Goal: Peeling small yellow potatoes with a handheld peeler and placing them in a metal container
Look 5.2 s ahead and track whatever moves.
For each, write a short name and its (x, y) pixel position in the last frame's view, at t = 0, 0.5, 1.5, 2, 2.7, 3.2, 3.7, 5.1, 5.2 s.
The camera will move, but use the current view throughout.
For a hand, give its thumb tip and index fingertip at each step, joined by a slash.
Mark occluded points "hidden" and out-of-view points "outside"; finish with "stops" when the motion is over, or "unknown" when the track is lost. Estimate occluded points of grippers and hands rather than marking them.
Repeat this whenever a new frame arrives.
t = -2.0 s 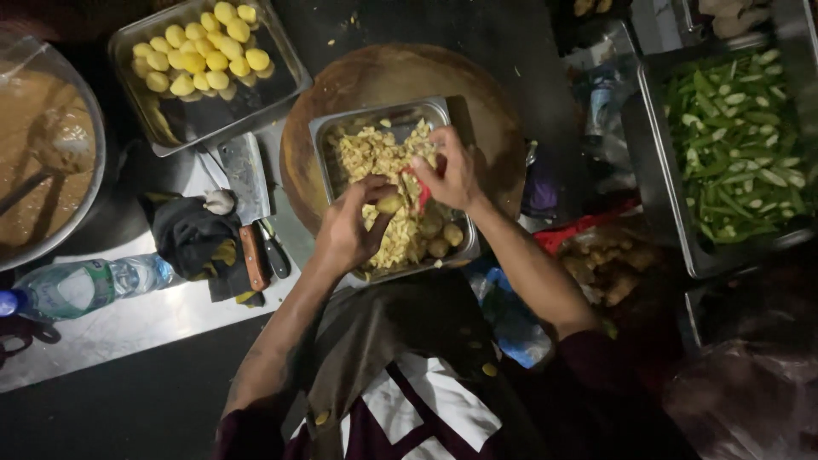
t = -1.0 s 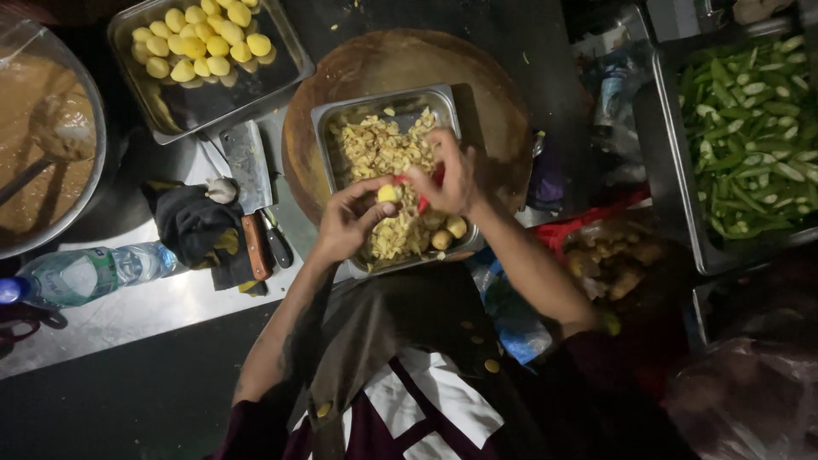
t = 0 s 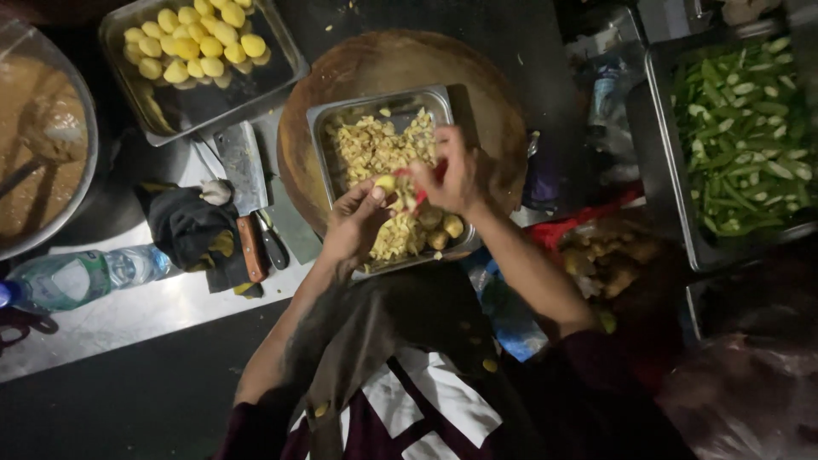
red handheld peeler: (415, 185) (426, 164) (408, 176) (417, 174) (406, 163) (428, 180) (460, 193) (402, 187) (409, 172)
small yellow potato: (385, 185) (376, 190) (377, 168) (375, 168) (361, 159) hidden hidden (166, 87) (166, 87)
small yellow potato: (431, 218) (431, 218) (431, 218) (431, 218) (431, 218) (431, 218) hidden (381, 189) (382, 187)
left hand: (385, 190)/(392, 182) (369, 189)/(382, 183) (380, 184)/(377, 171) (384, 190)/(378, 168) (372, 177)/(374, 167) (277, 123)/(285, 130) (432, 217)/(427, 216) (361, 170)/(390, 183) (363, 168)/(384, 184)
right hand: (414, 160)/(431, 137) (422, 143)/(439, 125) (406, 155)/(426, 133) (404, 148)/(411, 134) (403, 142)/(410, 130) (442, 162)/(447, 154) (477, 177)/(480, 177) (398, 162)/(407, 137) (405, 151)/(415, 133)

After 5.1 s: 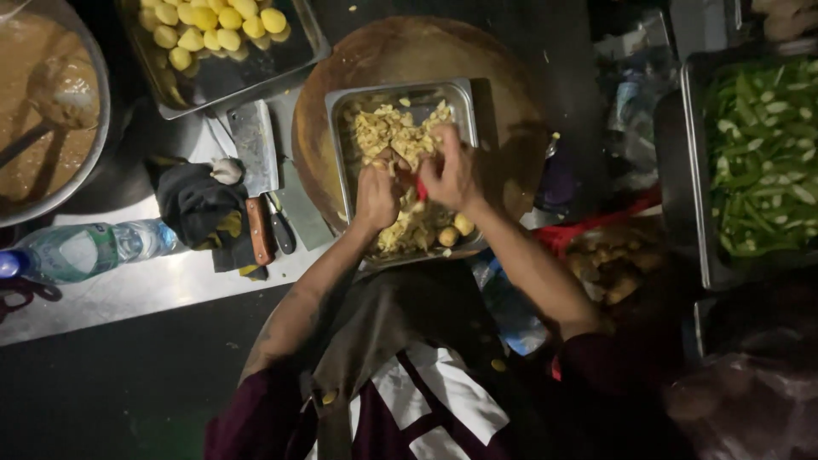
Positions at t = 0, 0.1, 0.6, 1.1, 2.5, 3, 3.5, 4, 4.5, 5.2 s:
red handheld peeler: (419, 183) (428, 167) (429, 173) (427, 188) (434, 178) (425, 184) (422, 191) (425, 192) (430, 188) (432, 184)
small yellow potato: (397, 183) (400, 181) (404, 188) (403, 186) (396, 186) (399, 189) (404, 195) (407, 195) (393, 188) (405, 206)
left hand: (380, 163)/(408, 177) (383, 162)/(403, 178) (382, 181)/(398, 149) (383, 157)/(404, 166) (402, 166)/(402, 168) (392, 157)/(403, 173) (386, 161)/(404, 183) (389, 164)/(403, 154) (372, 162)/(388, 184) (388, 165)/(400, 169)
right hand: (417, 156)/(429, 131) (426, 145)/(437, 127) (427, 147)/(437, 135) (432, 159)/(444, 144) (433, 153)/(448, 139) (435, 160)/(441, 146) (428, 164)/(437, 148) stops

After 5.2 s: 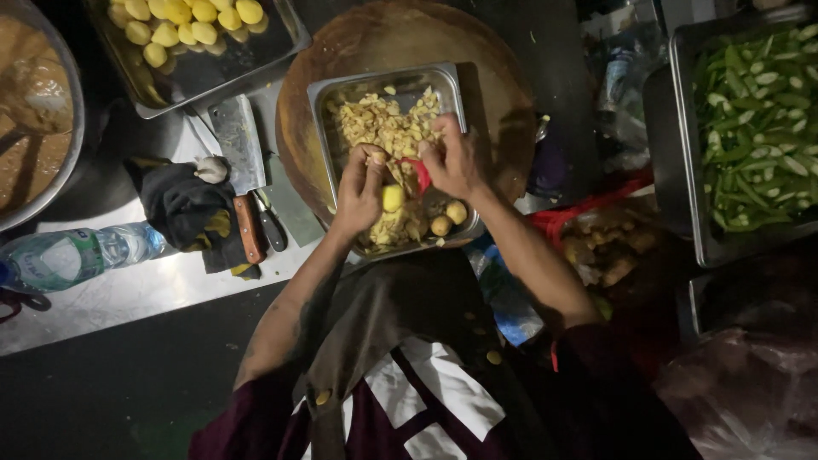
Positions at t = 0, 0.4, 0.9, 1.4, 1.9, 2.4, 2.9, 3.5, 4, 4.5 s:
red handheld peeler: (419, 172) (421, 165) (399, 177) (421, 195) (413, 173) (415, 162) (416, 167) (407, 180) (416, 196) (420, 191)
small yellow potato: (392, 197) (383, 189) (378, 181) (398, 196) (384, 172) (386, 185) (383, 182) (388, 186) (393, 191) (395, 195)
left hand: (373, 155)/(386, 159) (366, 153)/(377, 164) (364, 160)/(367, 156) (375, 147)/(380, 156) (370, 148)/(384, 156) (376, 163)/(381, 169) (370, 152)/(378, 168) (367, 160)/(379, 176) (375, 168)/(385, 156) (381, 168)/(387, 152)
right hand: (415, 147)/(419, 137) (422, 145)/(426, 143) (375, 187)/(385, 174) (397, 199)/(402, 178) (397, 188)/(406, 170) (410, 151)/(435, 163) (412, 150)/(437, 162) (403, 163)/(432, 173) (406, 162)/(423, 155) (403, 157)/(413, 148)

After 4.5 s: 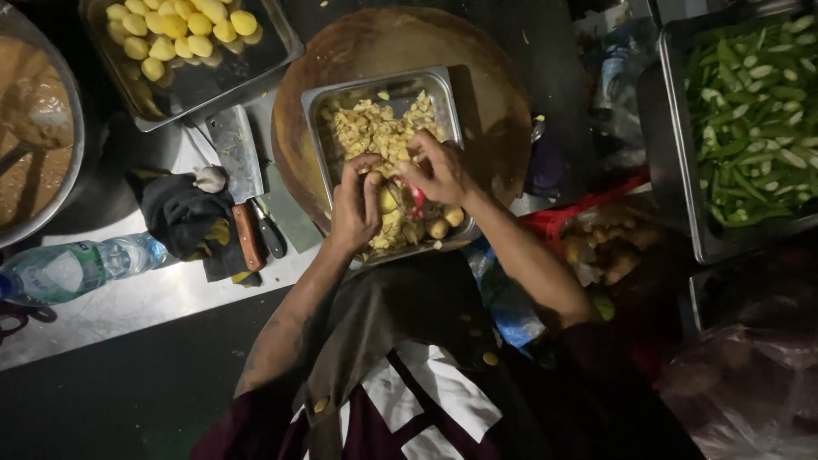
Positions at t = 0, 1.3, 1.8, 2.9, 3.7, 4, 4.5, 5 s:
red handheld peeler: (414, 194) (409, 171) (410, 170) (397, 185) (414, 173) stops
small yellow potato: (387, 199) (373, 184) (381, 186) (383, 189) (382, 187) (386, 189) (387, 186) (383, 183)
left hand: (373, 173)/(378, 157) (349, 164)/(368, 173) (362, 162)/(386, 175) (364, 168)/(379, 184) (359, 172)/(384, 177) (363, 171)/(380, 184) (381, 175)/(391, 182) (365, 166)/(381, 175)
right hand: (396, 161)/(406, 151) (394, 158)/(417, 136) (400, 157)/(420, 132) (391, 172)/(412, 147) (402, 151)/(418, 132) (404, 151)/(421, 132) (408, 149)/(428, 131) (403, 156)/(423, 135)

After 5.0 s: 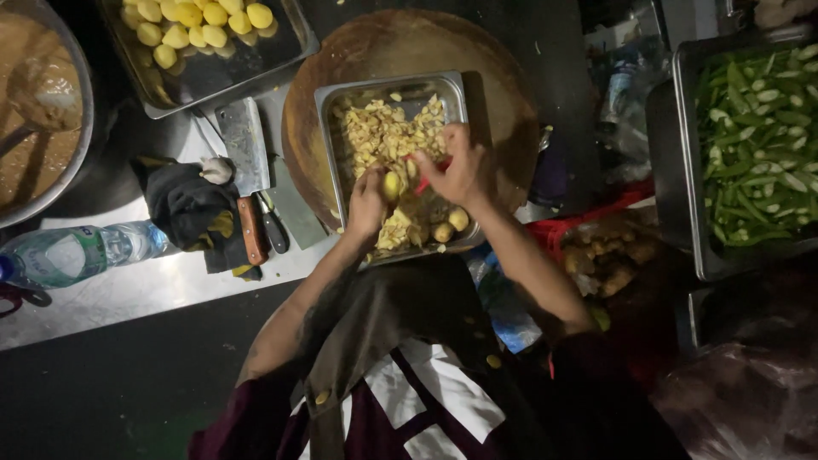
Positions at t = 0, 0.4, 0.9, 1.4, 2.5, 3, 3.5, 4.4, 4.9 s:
red handheld peeler: (424, 175) (415, 181) (426, 178) (428, 180) (426, 198) (474, 200) (475, 185) (416, 223) (463, 184)
small yellow potato: (392, 184) (390, 184) (399, 196) (396, 196) (355, 153) (245, 46) hidden hidden hidden
left hand: (376, 166)/(391, 176) (370, 165)/(379, 168) (383, 169)/(398, 192) (382, 170)/(397, 195) (349, 140)/(360, 138) (231, 48)/(244, 44) (385, 205)/(378, 202) (365, 254)/(358, 262) (431, 256)/(428, 256)
right hand: (415, 158)/(436, 139) (406, 165)/(431, 139) (409, 158)/(432, 135) (412, 155)/(431, 140) (404, 191)/(412, 192) (459, 203)/(462, 194) (459, 193)/(462, 181) (416, 242)/(424, 227) (439, 208)/(456, 200)

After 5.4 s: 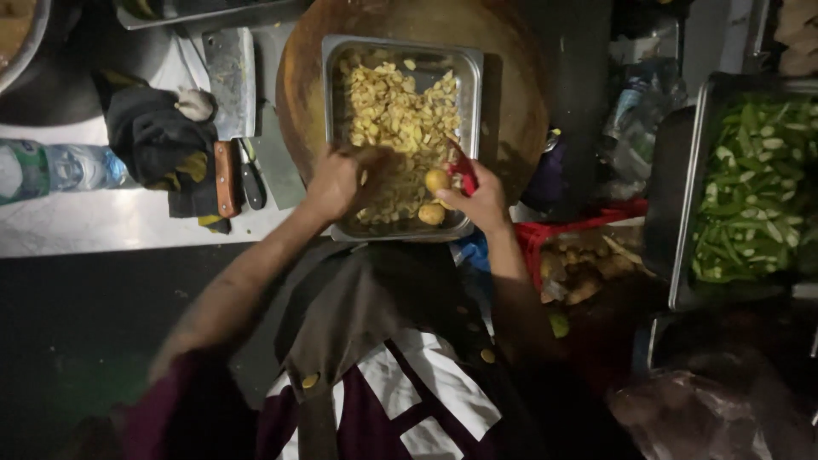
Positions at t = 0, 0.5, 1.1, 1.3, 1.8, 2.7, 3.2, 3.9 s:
red handheld peeler: (463, 170) (445, 147) (391, 172) (399, 151) (400, 171) (423, 150) (408, 154) (419, 154)
small brown-skinned potato: (437, 180) (376, 164) (381, 162) (375, 158) (387, 172) (397, 165) (381, 161) (386, 164)
left hand: (370, 173)/(366, 171) (367, 131)/(390, 143) (354, 131)/(380, 142) (356, 125)/(372, 135) (365, 140)/(389, 154) (394, 153)/(390, 137) (348, 127)/(377, 147) (344, 133)/(368, 125)
right hand: (426, 192)/(443, 176) (423, 167)/(430, 151) (394, 146)/(407, 142) (411, 128)/(417, 114) (402, 134)/(410, 121) (426, 121)/(436, 113) (414, 130)/(430, 113) (431, 123)/(447, 110)

